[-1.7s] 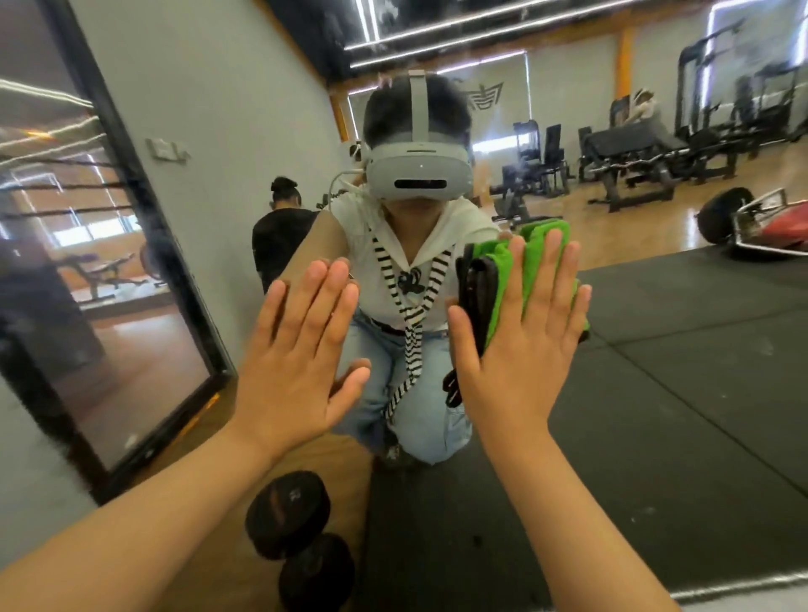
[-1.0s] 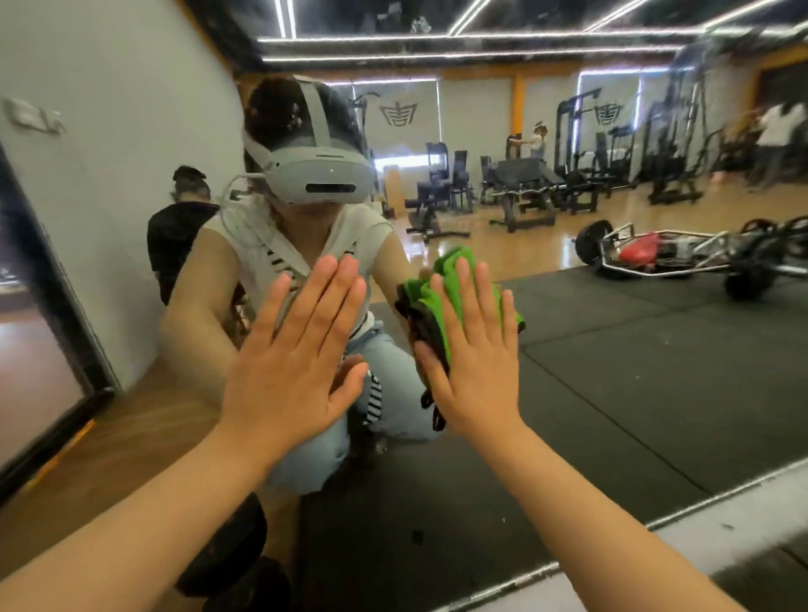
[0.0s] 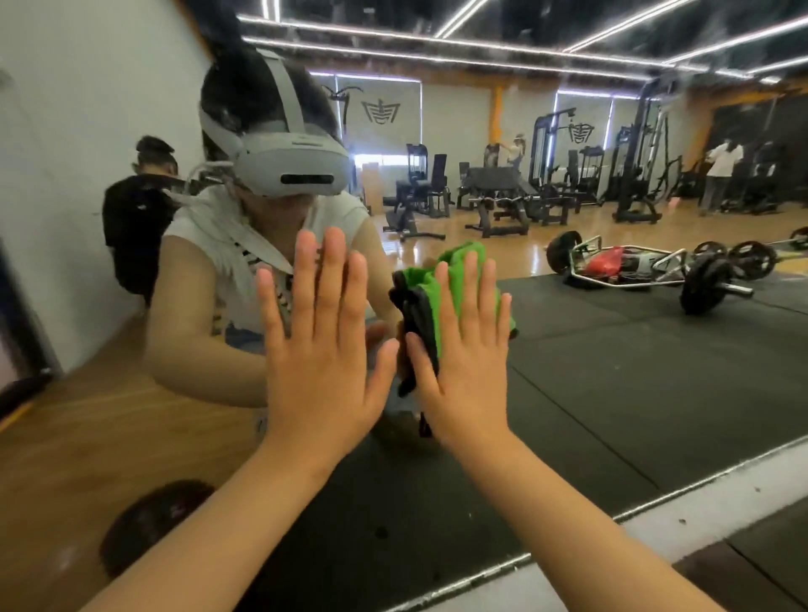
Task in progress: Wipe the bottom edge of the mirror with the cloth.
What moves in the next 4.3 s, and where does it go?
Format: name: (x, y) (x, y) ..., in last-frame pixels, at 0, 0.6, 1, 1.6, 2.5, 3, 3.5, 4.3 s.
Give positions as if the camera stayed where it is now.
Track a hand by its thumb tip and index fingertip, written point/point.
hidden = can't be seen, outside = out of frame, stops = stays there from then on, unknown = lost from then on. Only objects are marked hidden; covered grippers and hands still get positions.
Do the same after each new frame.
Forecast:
green and black cloth: (436, 297) (486, 328) (551, 385) (461, 463) (457, 526) (486, 528) (511, 533) (540, 491)
left hand: (388, 319)/(344, 241) (392, 368)/(355, 305) (412, 461)/(378, 412) (391, 514)/(369, 453) (405, 509)/(374, 455) (400, 508)/(375, 456) (402, 506)/(375, 457) (429, 486)/(370, 461)
right hand: (412, 322)/(445, 256) (456, 353)/(488, 302) (531, 401)/(574, 360) (437, 500)/(456, 449) (459, 548)/(438, 517) (492, 541)/(469, 514) (506, 560)/(500, 516) (536, 490)/(577, 491)

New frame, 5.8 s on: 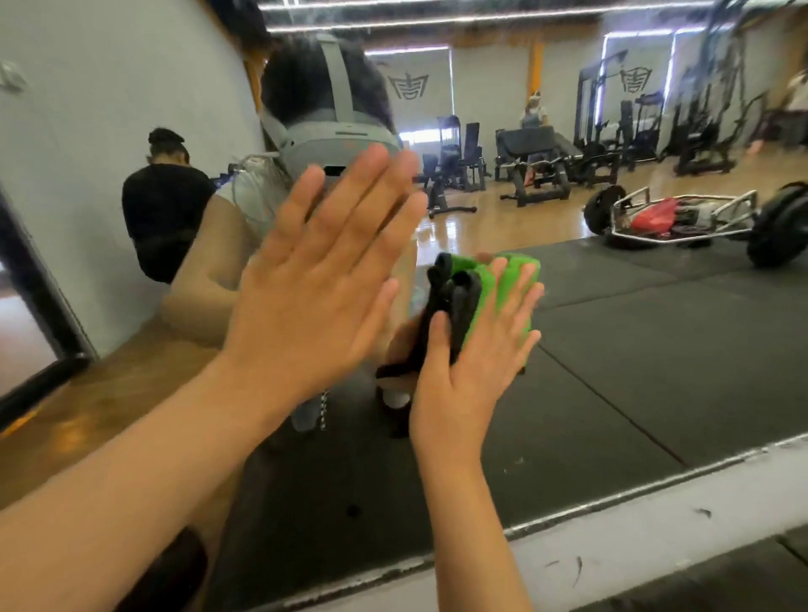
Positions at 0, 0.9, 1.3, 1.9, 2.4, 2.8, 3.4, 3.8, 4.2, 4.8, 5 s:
green and black cloth: (475, 297) (561, 261) (556, 275) (625, 177) (630, 179) (540, 49) outside outside outside (571, 27) (697, 53)
left hand: (384, 263)/(402, 166) (427, 215)/(448, 118) (428, 216)/(450, 116) (429, 217)/(448, 113) (431, 210)/(445, 105) (401, 184)/(368, 65) (400, 175)/(363, 76) (407, 184)/(369, 78) (411, 185)/(369, 80) (418, 181)/(369, 76) (417, 178)/(369, 72)
right hand: (440, 312)/(520, 264) (532, 284)/(592, 217) (534, 316)/(593, 229) (613, 190)/(698, 142) (619, 189)/(712, 143) (522, 92)/outside outside outside outside (569, 21)/outside (696, 36)/(762, 0)

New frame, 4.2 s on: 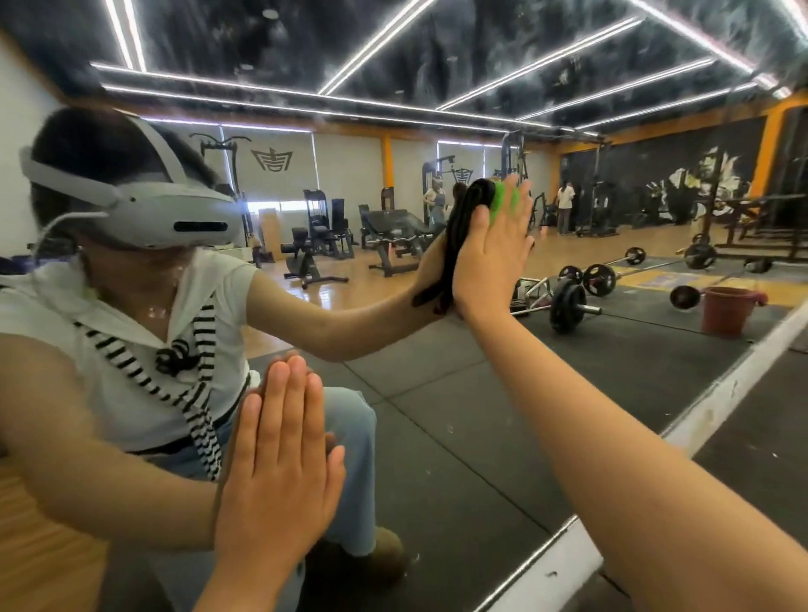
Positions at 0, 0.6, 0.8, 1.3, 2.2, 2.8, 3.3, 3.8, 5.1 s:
green and black cloth: (477, 221) (430, 322) (498, 313) (463, 364) (423, 383) (504, 357) (502, 361) (489, 386) (509, 330)
right hand: (486, 208)/(517, 175) (428, 319)/(450, 265) (496, 312)/(524, 285) (460, 365)/(498, 328) (415, 395)/(446, 341) (505, 354)/(526, 329) (503, 361)/(510, 334) (480, 379)/(487, 353) (512, 321)/(515, 305)

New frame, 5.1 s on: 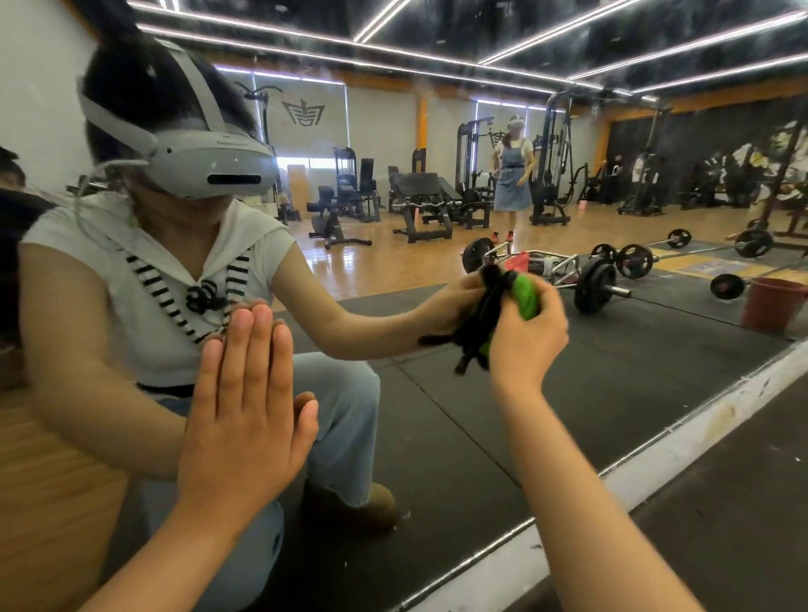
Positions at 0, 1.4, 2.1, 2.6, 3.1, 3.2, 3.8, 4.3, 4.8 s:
green and black cloth: (508, 300) (475, 352) (407, 367) (416, 395) (369, 460) (427, 448) (409, 479) (427, 497) (412, 543)
left hand: (307, 380)/(267, 311) (307, 382)/(270, 315) (310, 384)/(270, 318) (310, 382)/(273, 315) (308, 382)/(271, 315) (310, 384)/(273, 318) (335, 433)/(379, 391) (334, 482)/(381, 442) (337, 483)/(381, 443)
right hand: (512, 290)/(518, 274) (465, 355)/(507, 320) (397, 374)/(432, 326) (407, 410)/(443, 369) (364, 480)/(394, 432) (414, 466)/(460, 430) (389, 495)/(439, 468) (408, 503)/(452, 486) (397, 556)/(440, 535)

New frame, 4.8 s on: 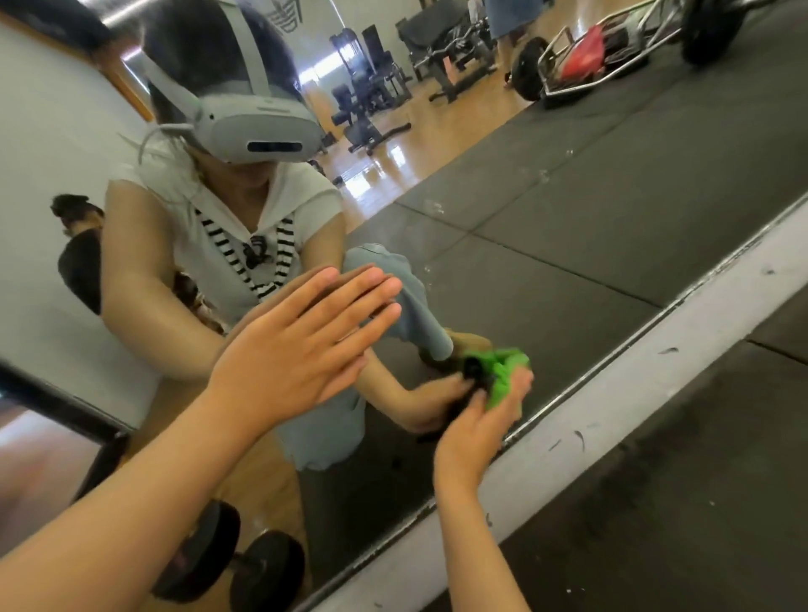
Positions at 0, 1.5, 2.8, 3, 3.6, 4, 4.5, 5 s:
green and black cloth: (497, 379) (589, 320) (552, 172) (504, 219) (558, 225) (617, 290) (610, 330) (628, 271)
left hand: (367, 340)/(395, 284) (391, 265)/(412, 204) (476, 137)/(490, 60) (520, 127)/(539, 55) (520, 136)/(543, 57) (517, 146)/(540, 59) (519, 144)/(540, 59) (527, 140)/(552, 58)
right hand: (486, 394)/(525, 363) (586, 320)/(627, 320) (537, 162)/(596, 120) (482, 222)/(531, 155) (545, 219)/(594, 185) (621, 288)/(653, 294) (610, 332)/(636, 332) (629, 270)/(663, 263)

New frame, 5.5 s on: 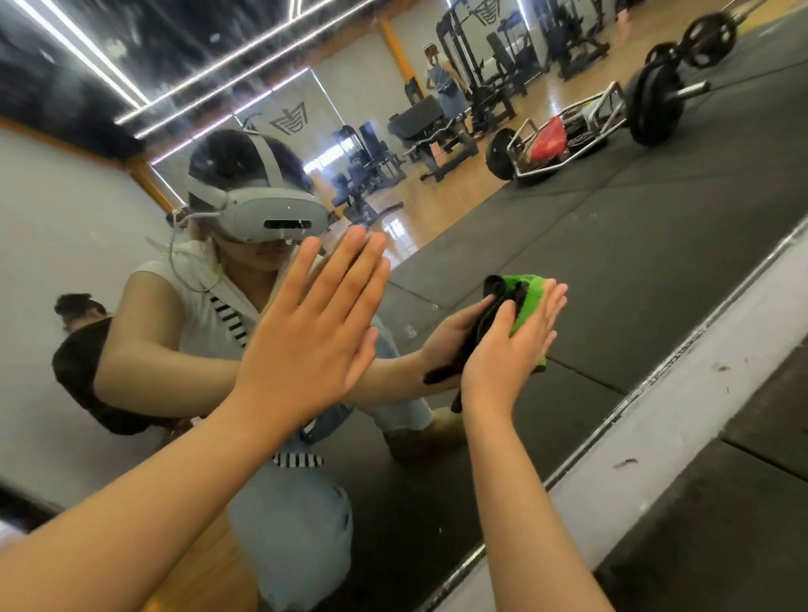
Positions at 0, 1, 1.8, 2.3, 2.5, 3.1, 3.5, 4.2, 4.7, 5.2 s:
green and black cloth: (515, 305) (500, 320) (348, 188) (379, 156) (404, 234) (456, 211) (454, 137) (506, 159) (591, 200) (588, 250)
left hand: (376, 312)/(380, 242) (371, 308)/(374, 235) (271, 206)/(228, 109) (272, 209)/(227, 109) (305, 225)/(256, 130) (399, 199)/(377, 113) (395, 199)/(374, 115) (398, 199)/(393, 103) (487, 196)/(508, 135) (497, 213)/(513, 148)
right hand: (514, 307)/(556, 285) (487, 320)/(538, 305) (341, 210)/(348, 125) (371, 179)/(394, 95) (396, 259)/(419, 182) (444, 234)/(476, 162) (433, 163)/(450, 81) (482, 183)/(521, 120) (567, 221)/(604, 177) (570, 273)/(611, 227)

